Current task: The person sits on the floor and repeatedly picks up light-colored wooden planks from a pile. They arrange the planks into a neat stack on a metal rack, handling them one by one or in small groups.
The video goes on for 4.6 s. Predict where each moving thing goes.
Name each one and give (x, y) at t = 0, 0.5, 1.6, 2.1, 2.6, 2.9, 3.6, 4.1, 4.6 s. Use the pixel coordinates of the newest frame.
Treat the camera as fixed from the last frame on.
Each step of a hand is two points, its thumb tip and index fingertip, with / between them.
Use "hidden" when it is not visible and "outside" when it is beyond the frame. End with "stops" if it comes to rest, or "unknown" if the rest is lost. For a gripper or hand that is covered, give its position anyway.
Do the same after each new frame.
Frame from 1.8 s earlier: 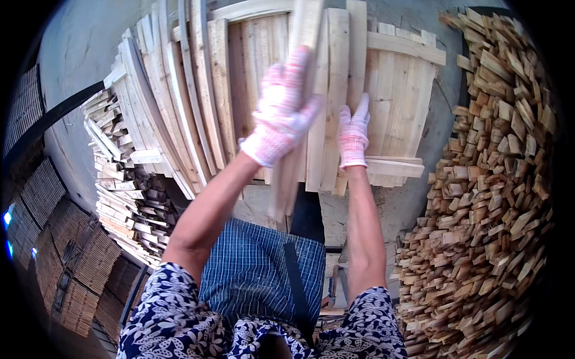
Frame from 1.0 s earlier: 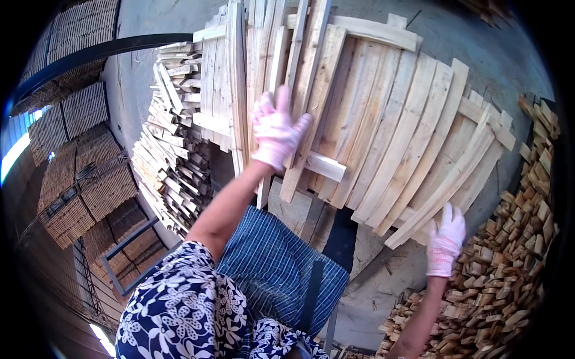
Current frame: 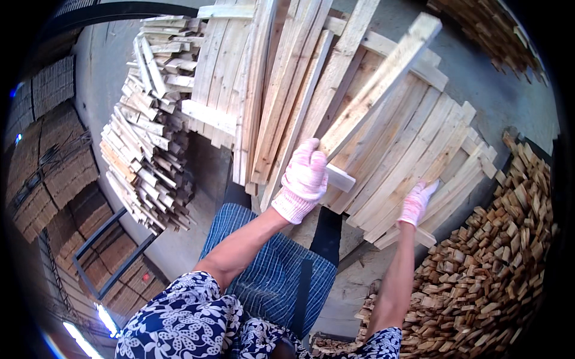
pale wooden plank: (440, 203) (436, 189) (432, 195) (432, 195) hidden hidden hidden hidden hidden
long knotty wooden plank: (370, 97) (327, 85) (339, 130) (401, 159) (407, 161) hidden hidden hidden hidden
bundle of wooden planks: hidden hidden hidden hidden hidden hidden (148, 66) (141, 98) (147, 88)
left hand: (319, 163)/(320, 143) (318, 134)/(319, 108) (332, 134)/(333, 104) (393, 167)/(391, 138) (366, 200)/(370, 176) (244, 165)/(242, 149) (162, 76)/(152, 77) (150, 104)/(141, 105) (149, 94)/(150, 106)
right hand: (422, 181)/(437, 183) (446, 188)/(448, 190) (448, 205)/(467, 203) (438, 188)/(460, 181) (448, 186)/(456, 179) (456, 188)/(464, 180) (168, 87)/(173, 72) (160, 94)/(168, 76) (153, 86)/(163, 76)

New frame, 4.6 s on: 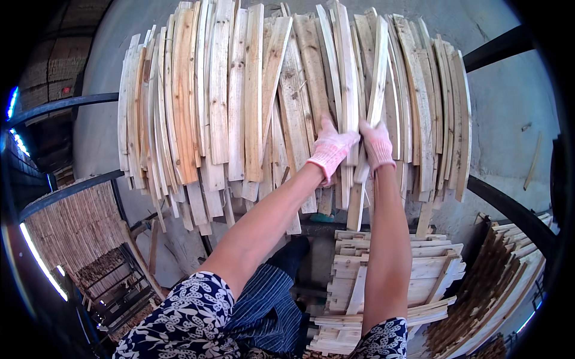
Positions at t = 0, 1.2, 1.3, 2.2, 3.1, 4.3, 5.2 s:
bundle of wooden planks: (352, 99) (317, 264) (342, 283) (399, 270) (405, 254) hidden hidden
narrow wooden plank: hidden hidden hidden (377, 326) (381, 325) (352, 350) hidden
left hand: (354, 135)/(322, 116) (326, 286)/(314, 224) (322, 321)/(327, 253) (385, 284)/(400, 260) (394, 264)/(409, 244) (339, 349)/(346, 340) (362, 327)/(376, 318)
right hand: (361, 121)/(372, 121) (341, 249)/(348, 229) (349, 286)/(360, 260) (376, 319)/(385, 330) (380, 320)/(394, 327) (358, 349)/(361, 349) (360, 345)/(371, 345)

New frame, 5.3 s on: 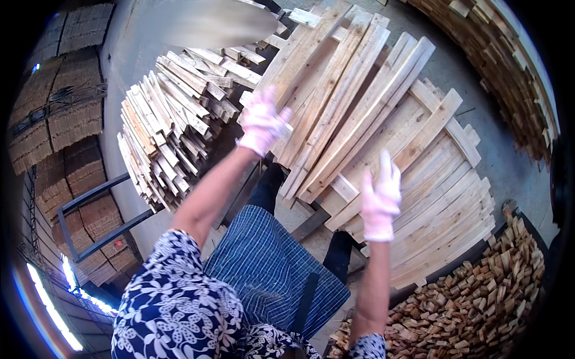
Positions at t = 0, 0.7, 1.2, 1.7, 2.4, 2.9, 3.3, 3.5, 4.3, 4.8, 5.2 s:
pair of thin wooden planks: (370, 117) (387, 129) (406, 254) (452, 272) (453, 242) (449, 243) (449, 243) (449, 243) hidden hidden hidden
thin wooden slat: hidden hidden hidden hidden hidden (384, 203) (386, 157) (388, 153) (354, 110) hidden hidden
pale wooden slat: hidden hidden hidden hidden hidden (335, 103) (335, 103) (335, 103) (329, 91) (338, 97) (305, 80)
small bunch of wooden planks: hidden hidden hidden hidden hidden hidden hidden hidden (214, 43) (250, 37) (213, 33)
left hand: (288, 111)/(270, 87) (321, 103)/(317, 74) (373, 186)/(386, 157) (355, 135)/(348, 104) (354, 143)/(343, 111) (306, 134)/(299, 108) (240, 117)/(239, 108) (242, 121)/(243, 109) (252, 61)/(256, 63) (273, 36)/(276, 46) (233, 55)/(239, 57)
right hand: (367, 172)/(386, 151) (362, 143)/(393, 131) (420, 243)/(429, 240) (453, 261)/(470, 266) (451, 248)/(468, 244) (395, 177)/(430, 168) (378, 139)/(413, 139) (376, 143)/(415, 136) (319, 99)/(350, 77) (327, 104)/(356, 87) (303, 86)/(321, 63)

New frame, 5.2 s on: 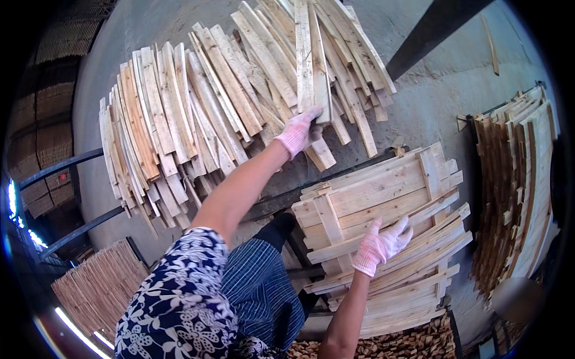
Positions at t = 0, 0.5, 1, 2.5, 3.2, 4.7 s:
pale wooden slat: (388, 226) (392, 242) stops
small bunch of wooden planks: (311, 58) (270, 191) (392, 325) (393, 331) (395, 338) (395, 338)
long wooden slat: hidden hidden (403, 293) (403, 293) (403, 297) (425, 307)
pair of wooden slats: hidden hidden (405, 276) (405, 276) (405, 276) (392, 250)
left hand: (318, 107)/(322, 115) (278, 281)/(286, 293) (303, 333)/(291, 322) (335, 329)/(332, 324) (289, 286)/(286, 281) (381, 259)/(379, 236)
right hand: (379, 219)/(408, 215) (264, 205)/(264, 186) (376, 331)/(370, 308) (382, 328)/(390, 330) (381, 282)/(401, 288) (418, 311)/(422, 297)

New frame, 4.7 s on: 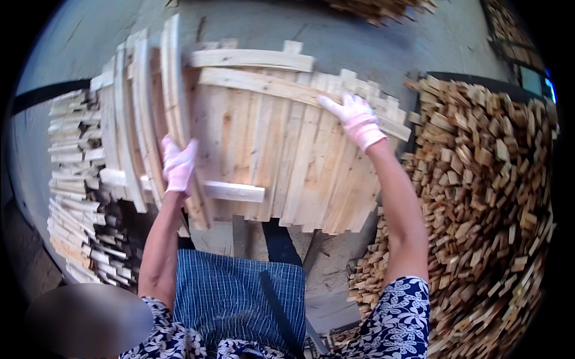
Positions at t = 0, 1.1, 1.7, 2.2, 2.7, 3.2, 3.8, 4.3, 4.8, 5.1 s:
pale wooden slat: (124, 126) (124, 126) (124, 126) (124, 126) (124, 126) (124, 126) (124, 126) (124, 126) (128, 129) (123, 144)
pair of wooden slats: (178, 126) (255, 255) (277, 253) (295, 237) (272, 255) (291, 211) (295, 212) (299, 211) (293, 210) (293, 210)
left hand: (189, 141)/(163, 136) (286, 265)/(285, 255) (291, 254)/(294, 253) (301, 239)/(307, 235) (293, 262)/(302, 254) (213, 213)/(221, 211) (214, 206)/(218, 203) (214, 207)/(222, 203) (145, 144)/(120, 138) (140, 152)/(120, 146)
right hand: (352, 109)/(322, 95) (254, 66)/(246, 48) (397, 166)/(396, 165) (395, 156)/(387, 162) (340, 220)/(339, 200) (319, 217)/(299, 212) (321, 219)/(303, 215) (374, 220)/(367, 214) (373, 232)/(369, 233) (284, 209)/(292, 193)

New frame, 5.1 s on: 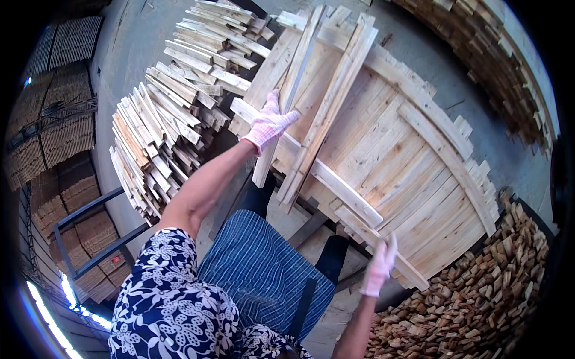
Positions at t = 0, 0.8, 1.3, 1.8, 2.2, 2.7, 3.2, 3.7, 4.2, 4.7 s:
pale wooden slat: (287, 94) (303, 72) (282, 76) (278, 80) stops
long stacked wooden planks: (328, 108) (432, 233) (408, 246) stops
bundle of wooden planks: hidden hidden (221, 83) (221, 83) (222, 80) (213, 86) (226, 86) (224, 92) (230, 121) (224, 160)
left hand: (295, 112)/(271, 91) (303, 105)/(289, 86) (283, 99)/(273, 82) (196, 94)/(180, 94) (193, 99)/(181, 100) (187, 97)/(179, 107) (196, 101)/(191, 97) (189, 99)/(179, 111) (163, 127)/(175, 131) (137, 141)/(159, 136)
right hand: (382, 242)/(391, 233) (419, 235)/(447, 242) (309, 94)/(313, 71) (275, 61)/(285, 46) (210, 91)/(221, 77) (188, 90)/(206, 84) (199, 97)/(213, 95) (196, 97)/(211, 93) (181, 114)/(199, 117) (160, 121)/(177, 131)

